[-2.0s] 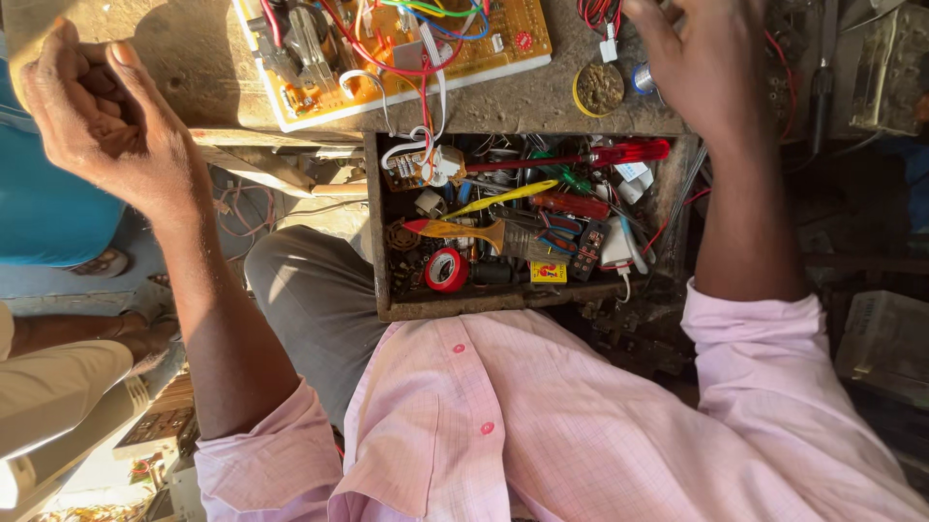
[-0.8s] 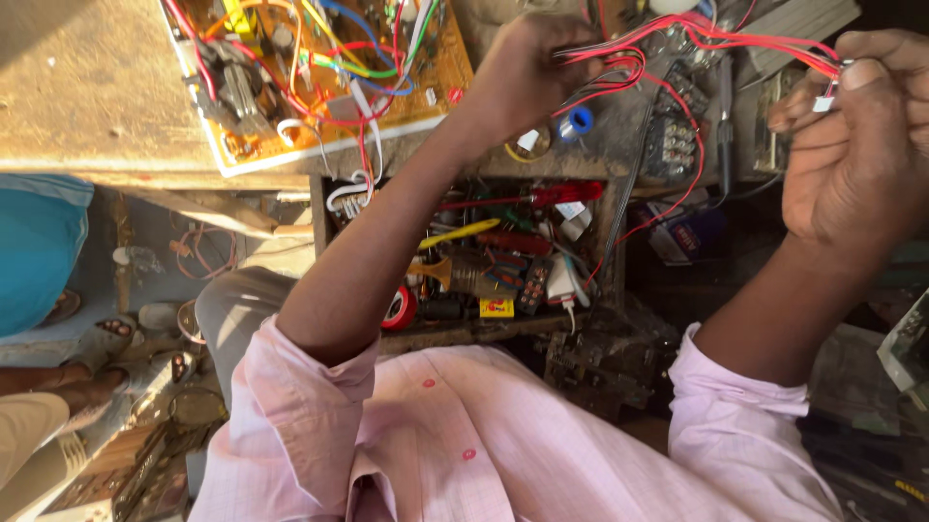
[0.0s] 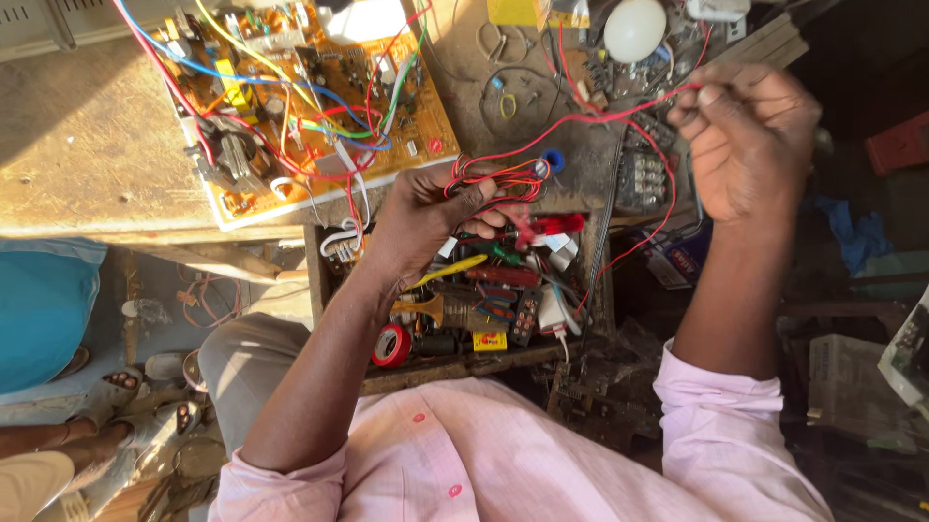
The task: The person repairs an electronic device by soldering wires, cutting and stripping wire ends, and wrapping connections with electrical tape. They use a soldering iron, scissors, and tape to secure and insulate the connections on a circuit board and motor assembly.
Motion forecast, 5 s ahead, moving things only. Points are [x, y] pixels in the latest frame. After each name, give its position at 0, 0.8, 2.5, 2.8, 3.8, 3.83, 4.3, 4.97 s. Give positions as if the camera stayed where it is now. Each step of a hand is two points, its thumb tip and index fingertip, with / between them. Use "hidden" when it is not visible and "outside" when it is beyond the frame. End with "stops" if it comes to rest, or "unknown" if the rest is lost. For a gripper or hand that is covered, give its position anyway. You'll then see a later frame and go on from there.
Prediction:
red and black wires with white connector: [523, 167] [518, 205] [498, 278] [498, 276] [511, 246] [505, 245] [504, 291] [584, 244]
left hand: [488, 185]/[502, 180] [494, 213]/[513, 194] [475, 289]/[484, 266] [464, 272]/[474, 249] [452, 253]/[459, 236] [450, 255]/[457, 237] [445, 307]/[459, 289] [556, 321]/[567, 255]
right hand: [705, 92]/[711, 80] [510, 267]/[511, 250] unknown

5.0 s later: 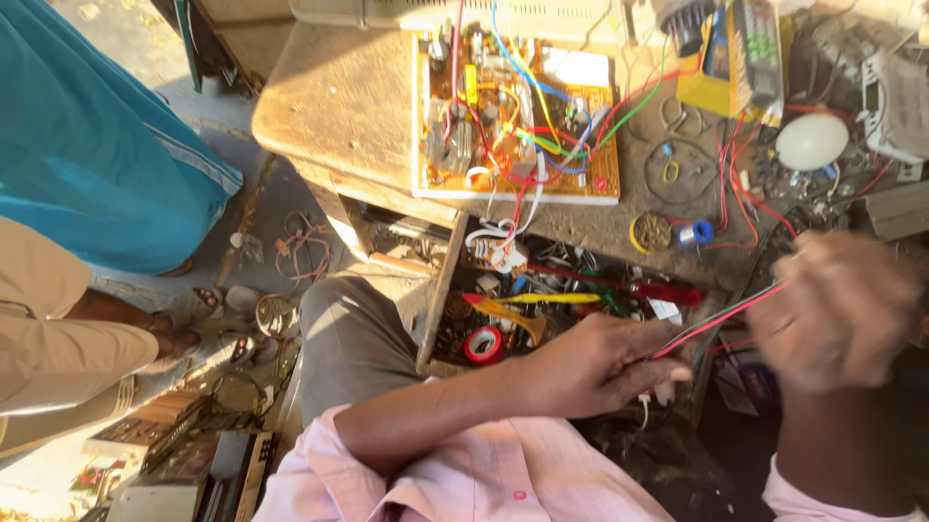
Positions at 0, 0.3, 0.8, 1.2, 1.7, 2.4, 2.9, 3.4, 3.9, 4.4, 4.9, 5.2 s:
red and black wires with white connector: [718, 316] [622, 217] [604, 223] [603, 212] [601, 209] [605, 198] [604, 201] [603, 203] [601, 237] [577, 249] [603, 225] [655, 185]
left hand: [683, 374]/[710, 317] [571, 293]/[581, 260] [616, 341]/[599, 360] [600, 317]/[594, 339] [601, 317]/[600, 332] [605, 319]/[603, 335] [606, 322]/[602, 336] [599, 322]/[598, 337] [593, 317]/[592, 332] [573, 319]/[585, 323] [628, 319]/[613, 326] [588, 301]/[583, 293]
right hand: [802, 252]/[793, 250] [757, 75]/[747, 66] [543, 24]/[539, 16] [508, 49]/[501, 41] [516, 41]/[510, 30] [515, 53]/[513, 42] [511, 70]/[511, 55] [508, 69]/[511, 63] [519, 65]/[497, 59] [767, 82]/[755, 83] [614, 315]/[586, 283] [705, 220]/[701, 234]

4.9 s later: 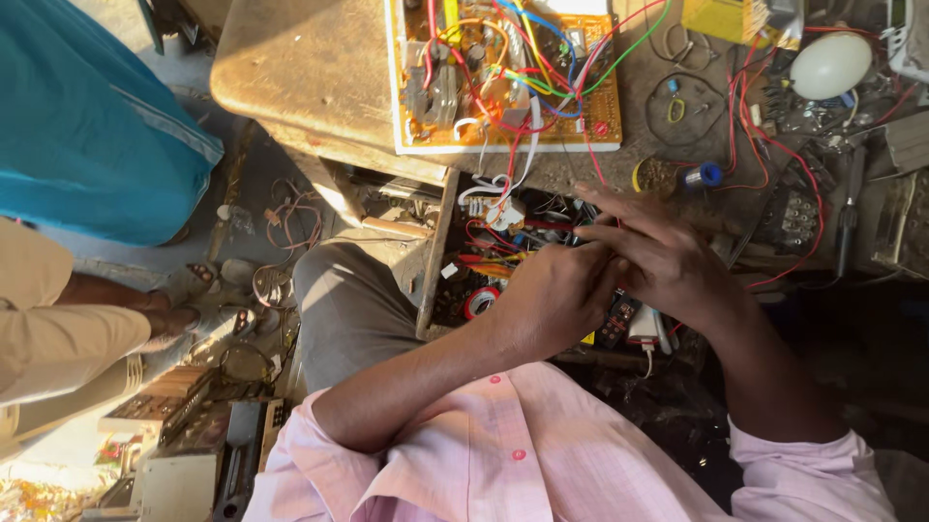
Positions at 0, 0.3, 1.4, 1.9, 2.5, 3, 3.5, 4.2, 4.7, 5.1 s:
red and black wires with white connector: [597, 167] [653, 117] outside [442, 68] [401, 197] [381, 211] [365, 240] [393, 194] [402, 198] [435, 211]
blue and orange handled wire cutter: hidden hidden hidden [587, 312] [587, 312] [593, 311] [598, 311] [659, 251] [463, 338] [377, 369]
left hand: [625, 266]/[610, 274] [582, 249]/[576, 242] outside [209, 144]/[223, 141] [439, 256]/[440, 238] [393, 311]/[395, 295] [364, 339]/[365, 312] [384, 296]/[385, 279] [392, 289]/[396, 268] [447, 317]/[444, 283]
right hand: [610, 263]/[580, 230] [707, 154]/[703, 170] outside [653, 279]/[650, 260] [478, 270]/[481, 239] [569, 291]/[571, 271] [585, 316]/[585, 278] [671, 285]/[666, 281] [490, 344]/[483, 332] [425, 345]/[399, 340]

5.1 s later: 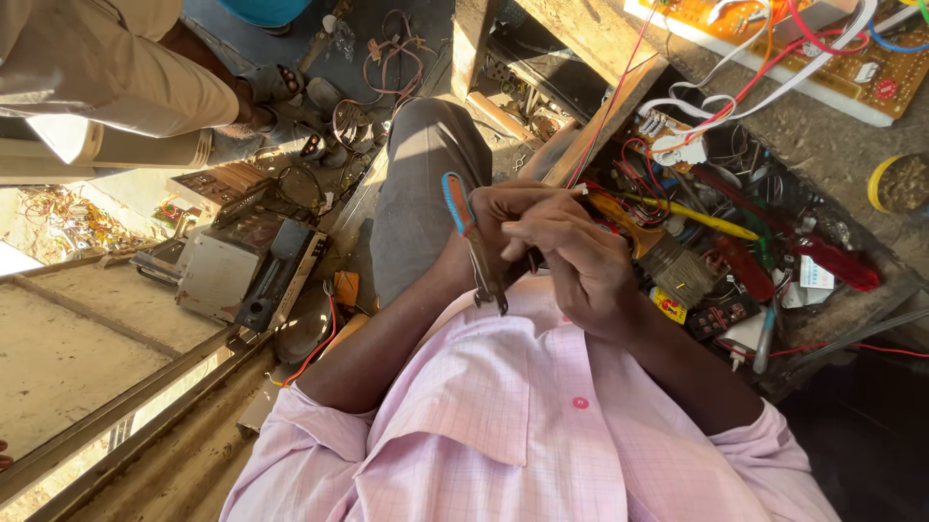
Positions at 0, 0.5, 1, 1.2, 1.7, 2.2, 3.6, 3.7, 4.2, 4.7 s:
red and black wires with white connector: [613, 99] [609, 101] [584, 66] [599, 22] [629, 22] [627, 37] [618, 53] [620, 56] [618, 55] [618, 45]
blue and orange handled wire cutter: [476, 246] [509, 217] [624, 245] [565, 244] [657, 212] [668, 183] [648, 202] [648, 200] stops
left hand: [558, 226]/[569, 189] [567, 198]/[577, 185] [541, 166]/[559, 140] [573, 138]/[585, 114] [620, 133]/[633, 120] [632, 146]/[648, 129] [627, 152]/[640, 137] [629, 155]/[642, 138] [628, 157]/[638, 140] [621, 155]/[634, 142]
right hand: [527, 245]/[507, 227] [550, 235]/[551, 229] [658, 272]/[664, 260] [588, 266]/[601, 259] [627, 213]/[656, 170] [643, 183]/[684, 144] [627, 205]/[657, 169] [627, 203]/[658, 166] [626, 200]/[650, 173] [620, 200]/[628, 183]

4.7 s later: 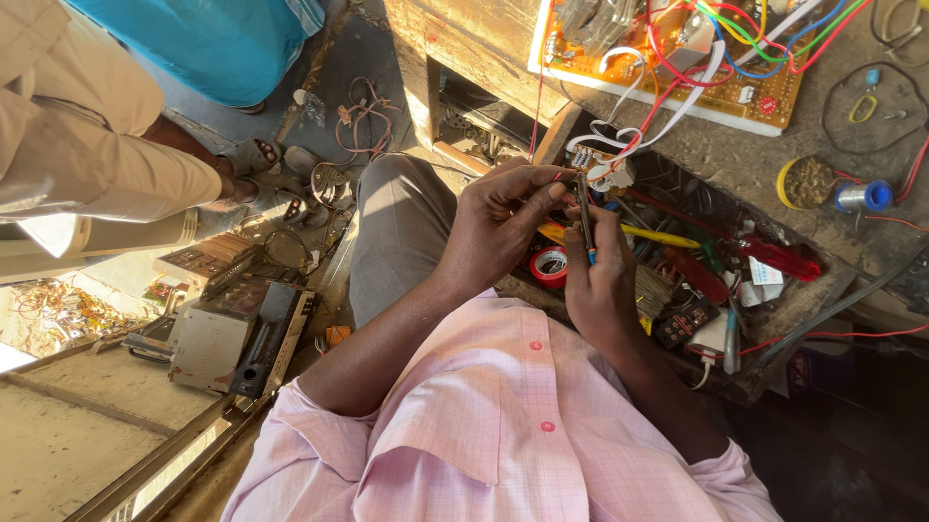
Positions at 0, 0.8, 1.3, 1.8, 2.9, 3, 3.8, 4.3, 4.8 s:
red and black wires with white connector: [539, 99] [535, 98] [533, 93] [533, 100] [538, 102] [538, 101] [545, 88] [514, 36] [533, 50]
blue and orange handled wire cutter: [586, 223] [583, 219] [579, 219] [593, 231] [578, 224] [578, 223] [594, 193] [632, 223] [644, 227]
left hand: [559, 191]/[569, 177] [560, 193]/[568, 171] [555, 195]/[562, 178] [554, 192]/[561, 177] [552, 194]/[558, 186] [553, 192]/[559, 186] [584, 201]/[556, 183] [530, 136]/[540, 104] [548, 143]/[556, 130]
right hand: [570, 229]/[575, 213] [574, 226]/[598, 185] [574, 230]/[593, 195] [580, 235]/[587, 206] [577, 225]/[589, 202] [577, 224]/[589, 203] [589, 198]/[600, 187] [640, 209]/[623, 205] [606, 229]/[620, 209]

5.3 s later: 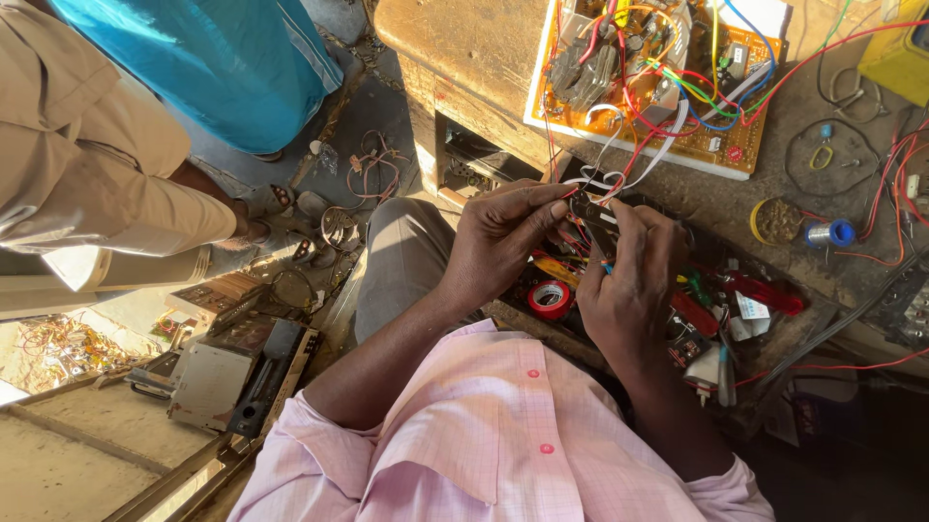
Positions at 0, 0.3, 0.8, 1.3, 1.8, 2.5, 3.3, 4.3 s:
red and black wires with white connector: [549, 133] [545, 138] [541, 136] [540, 116] [491, 45] outside outside outside
blue and orange handled wire cutter: [597, 232] [589, 233] [583, 228] [597, 223] [674, 234] hidden hidden hidden
left hand: [562, 210]/[577, 190] [563, 215]/[574, 199] [564, 216]/[570, 200] [588, 229]/[565, 200] [546, 148]/[511, 135] outside outside outside
right hand: [601, 239]/[617, 200] [599, 246]/[609, 203] [601, 251]/[604, 218] [593, 225]/[603, 211] [649, 232]/[648, 232] outside outside outside

